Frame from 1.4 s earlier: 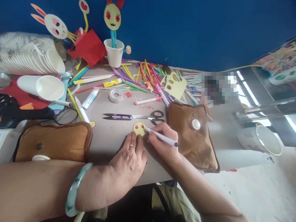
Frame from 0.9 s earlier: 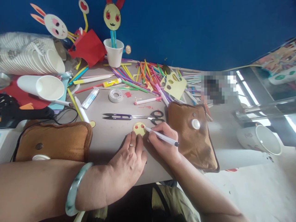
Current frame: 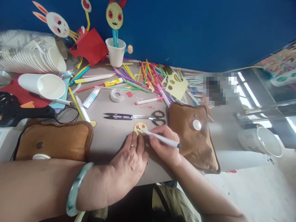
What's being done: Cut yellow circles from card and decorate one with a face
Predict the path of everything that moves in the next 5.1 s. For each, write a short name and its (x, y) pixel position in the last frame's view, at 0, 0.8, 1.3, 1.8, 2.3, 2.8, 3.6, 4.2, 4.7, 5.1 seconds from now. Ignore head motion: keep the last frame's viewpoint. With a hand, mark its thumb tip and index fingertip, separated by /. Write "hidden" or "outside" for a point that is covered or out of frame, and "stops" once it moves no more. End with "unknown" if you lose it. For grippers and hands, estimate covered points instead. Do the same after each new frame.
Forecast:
right hand: (152, 133)/(152, 134) (148, 133)/(150, 135) (149, 133)/(150, 135) (149, 133)/(151, 135) (149, 133)/(151, 135) (149, 133)/(151, 135) (151, 132)/(153, 134) (149, 133)/(151, 135) (158, 131)/(160, 134) (156, 131)/(157, 135)

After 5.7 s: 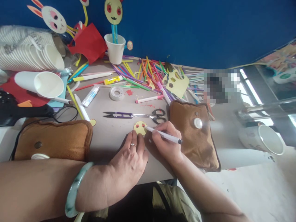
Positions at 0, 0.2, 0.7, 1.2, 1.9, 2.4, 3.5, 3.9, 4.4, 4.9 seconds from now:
white marker with black end: (163, 134) (163, 135) (164, 134) (164, 135) (164, 135) (163, 135) (164, 134) (180, 136) (165, 136) (163, 135)
left hand: (144, 160)/(143, 143) (144, 161)/(141, 144) (144, 161)/(142, 144) (145, 161)/(142, 144) (144, 162)/(142, 144) (145, 161)/(143, 144) (144, 162)/(142, 144) (143, 162)/(138, 149) (144, 165)/(141, 146) (144, 163)/(141, 146)
right hand: (156, 130)/(158, 133) (156, 129)/(158, 134) (157, 130)/(158, 134) (156, 130)/(158, 134) (156, 130)/(158, 134) (155, 130)/(157, 134) (157, 130)/(159, 134) (171, 130)/(176, 132) (158, 131)/(160, 135) (156, 130)/(158, 134)

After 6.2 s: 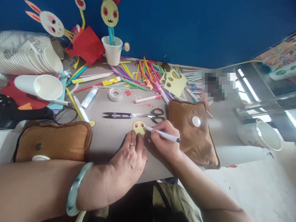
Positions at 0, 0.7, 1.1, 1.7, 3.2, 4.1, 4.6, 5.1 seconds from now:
white marker with black end: (162, 134) (163, 134) (171, 135) (157, 135) (154, 136) stops
right hand: (155, 129)/(157, 133) (156, 130)/(158, 134) (161, 129)/(165, 132) (149, 131)/(151, 133) (146, 133)/(149, 135) stops

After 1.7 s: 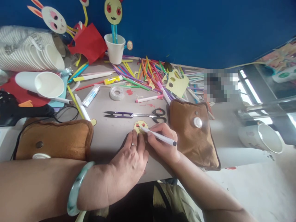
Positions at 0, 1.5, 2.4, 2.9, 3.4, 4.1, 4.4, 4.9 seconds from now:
white marker with black end: (159, 136) (155, 137) (156, 136) (157, 136) (156, 137) (160, 137) (169, 136) (163, 135)
right hand: (150, 131)/(152, 134) (148, 133)/(150, 136) (148, 132)/(151, 135) (148, 132)/(152, 135) (148, 133)/(151, 136) (152, 132)/(155, 135) (160, 130)/(164, 134) (155, 130)/(158, 134)

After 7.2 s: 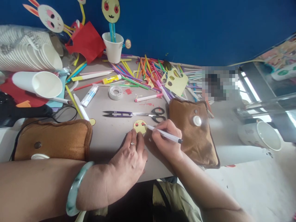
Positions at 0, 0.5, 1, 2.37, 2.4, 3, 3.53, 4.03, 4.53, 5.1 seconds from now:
white marker with black end: (164, 134) (170, 136) (191, 146) (187, 133) (187, 133) (178, 133) (175, 131) (173, 137) (183, 142) (203, 142)
black marker cap: hidden hidden hidden (148, 137) (148, 137) (147, 135) (147, 134) (146, 140) (147, 145) (178, 130)
left hand: (144, 160)/(140, 144) (144, 163)/(140, 145) (140, 163)/(135, 146) (154, 147)/(145, 139) (154, 147)/(145, 139) (152, 144)/(144, 139) (152, 140)/(145, 137) (152, 145)/(147, 145) (154, 150)/(149, 146) (140, 153)/(141, 147)
right hand: (156, 128)/(158, 133) (160, 130)/(165, 133) (180, 136)/(187, 139) (179, 130)/(184, 135) (179, 130)/(184, 135) (170, 130)/(173, 135) (169, 129)/(167, 131) (168, 140)/(165, 138) (181, 142)/(173, 138) (187, 135)/(186, 132)

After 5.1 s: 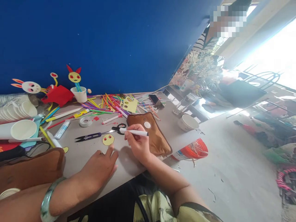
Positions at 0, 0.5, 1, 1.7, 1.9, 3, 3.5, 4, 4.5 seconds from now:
white marker with black end: (136, 132) (126, 121) (116, 120) (115, 125) (116, 125) (115, 123) (129, 138) (127, 153) (128, 170)
black marker cap: (122, 130) (114, 126) (110, 123) (110, 128) (111, 127) (109, 125) (121, 154) (114, 164) (115, 169)
left hand: (112, 161)/(114, 156) (115, 166)/(114, 157) (115, 168)/(114, 156) (117, 167)/(111, 156) (118, 167)/(111, 156) (115, 166)/(111, 155) (122, 169)/(112, 156) (122, 167)/(111, 158) (114, 167)/(110, 165)
right hand: (126, 130)/(128, 130) (130, 119)/(126, 120) (119, 121)/(117, 120) (120, 124)/(122, 125) (122, 124)/(122, 124) (120, 122)/(120, 124) (123, 140)/(127, 143) (121, 159)/(118, 158) (124, 168)/(116, 167)

